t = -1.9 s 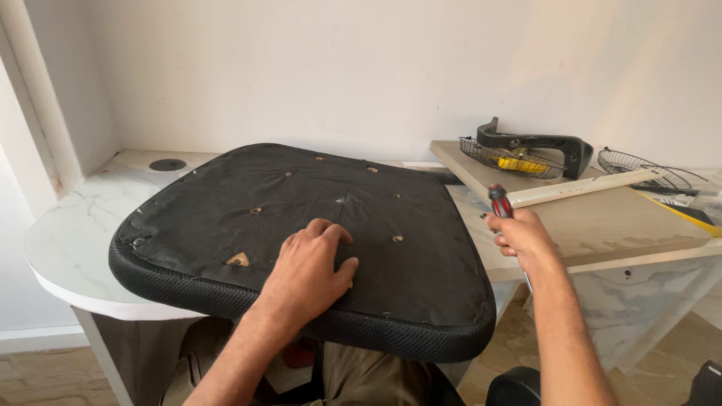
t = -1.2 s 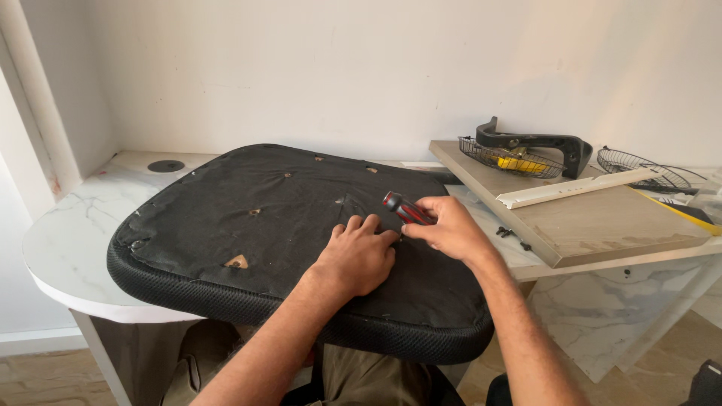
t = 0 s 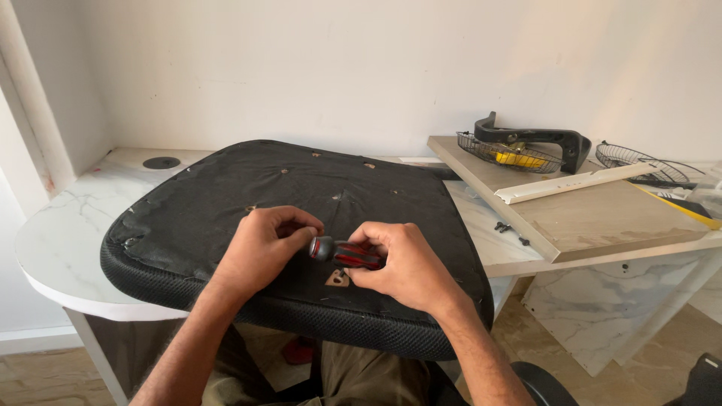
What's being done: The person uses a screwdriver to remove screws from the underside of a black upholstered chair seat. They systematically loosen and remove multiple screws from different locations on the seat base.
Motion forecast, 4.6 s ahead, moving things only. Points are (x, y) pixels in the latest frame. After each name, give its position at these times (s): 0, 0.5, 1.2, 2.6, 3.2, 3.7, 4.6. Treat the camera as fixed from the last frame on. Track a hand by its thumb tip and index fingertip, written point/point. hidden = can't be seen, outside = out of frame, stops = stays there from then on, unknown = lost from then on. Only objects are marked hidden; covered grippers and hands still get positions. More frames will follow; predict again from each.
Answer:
red and black screwdriver: (361, 256) (380, 232) (424, 202) (410, 202) (406, 200) (406, 198) (400, 193)
left hand: (313, 231)/(318, 226) (331, 271)/(335, 261) (347, 279)/(345, 270) (345, 278)/(338, 271) (345, 277)/(339, 269) (344, 278)/(341, 263) (345, 272)/(344, 267)
right hand: (349, 272)/(348, 256) (347, 250)/(356, 230) (441, 179)/(423, 178) (420, 194)/(421, 178) (411, 196)/(425, 173) (409, 193)/(425, 165) (393, 186)/(401, 165)

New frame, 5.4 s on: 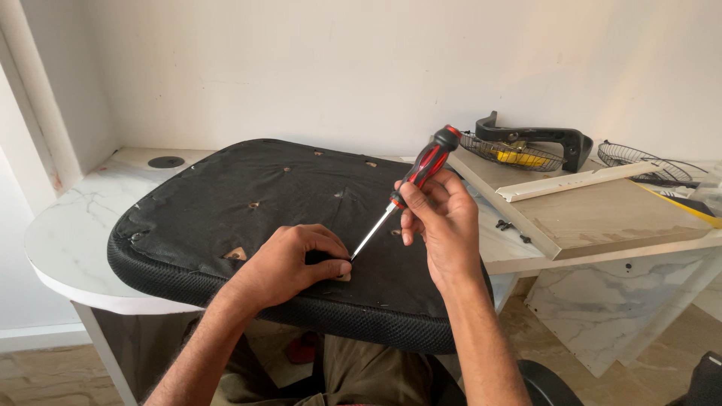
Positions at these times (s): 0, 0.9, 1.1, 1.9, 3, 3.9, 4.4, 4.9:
red and black screwdriver: (405, 191) (402, 191) (407, 191) (405, 199) (367, 182) (388, 185) (417, 197) (408, 193)
small black screw: (350, 261) (349, 261) (351, 261) (347, 260) (346, 267) (349, 272) (372, 287) (369, 281)
left hand: (350, 270)/(348, 264) (349, 270)/(348, 263) (349, 270)/(349, 262) (349, 270)/(346, 262) (350, 281)/(342, 268) (322, 300)/(338, 258) (370, 330)/(361, 282) (374, 294)/(372, 274)
right hand: (406, 182)/(409, 174) (410, 191)/(406, 167) (407, 185)/(408, 170) (412, 188)/(412, 169) (364, 184)/(357, 162) (372, 189)/(373, 169) (415, 201)/(405, 180) (391, 197)/(402, 176)

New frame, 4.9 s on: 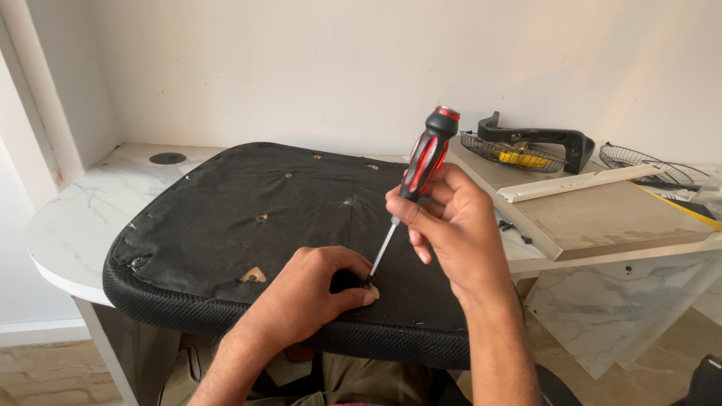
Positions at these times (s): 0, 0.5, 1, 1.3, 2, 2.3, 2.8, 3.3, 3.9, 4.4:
red and black screwdriver: (408, 194) (420, 198) (422, 203) (424, 204) (420, 206) (421, 203) (427, 207) (423, 206) (420, 206) (429, 206)
right hand: (391, 198)/(402, 177) (412, 200)/(412, 178) (415, 198)/(414, 181) (419, 203)/(413, 180) (419, 206)/(417, 178) (426, 207)/(421, 177) (419, 206)/(431, 181) (410, 209)/(411, 185) (413, 213)/(410, 181) (417, 202)/(430, 184)

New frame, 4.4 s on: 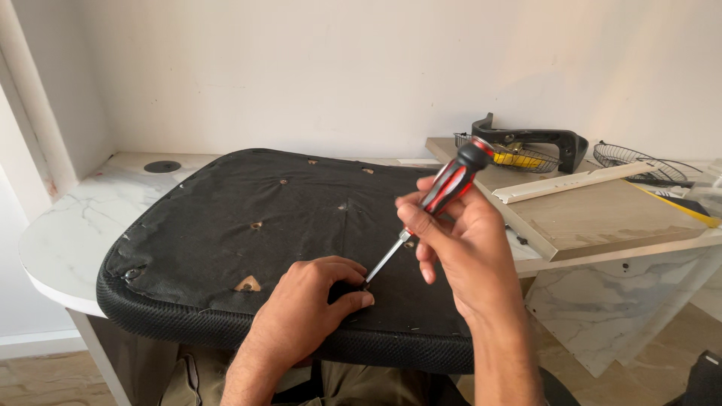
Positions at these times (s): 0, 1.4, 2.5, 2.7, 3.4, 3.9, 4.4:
red and black screwdriver: (424, 211) (413, 209) stops
right hand: (412, 207)/(425, 188) (406, 213)/(410, 187) (399, 209)/(415, 187) (395, 215)/(404, 193) (405, 210)/(422, 184) (404, 220)/(401, 189) (397, 214)/(412, 185)

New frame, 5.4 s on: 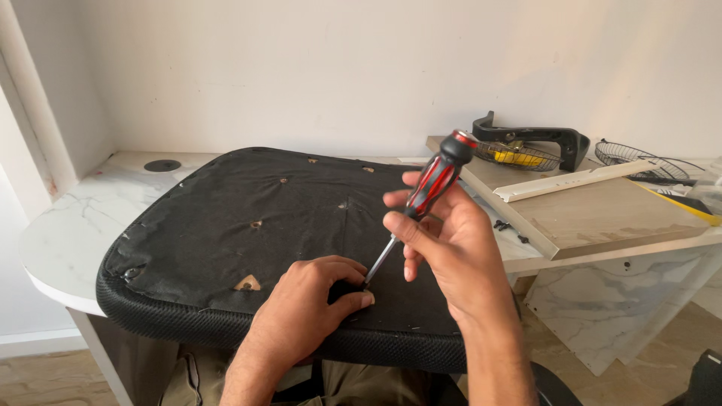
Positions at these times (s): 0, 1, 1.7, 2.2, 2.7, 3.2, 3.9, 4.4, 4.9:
right hand: (397, 220)/(409, 184) (416, 210)/(426, 182) (418, 219)/(417, 185) (408, 213)/(418, 192) (408, 216)/(406, 188) (413, 218)/(419, 182) (413, 218)/(418, 187) (406, 212)/(423, 196) (406, 221)/(405, 192)

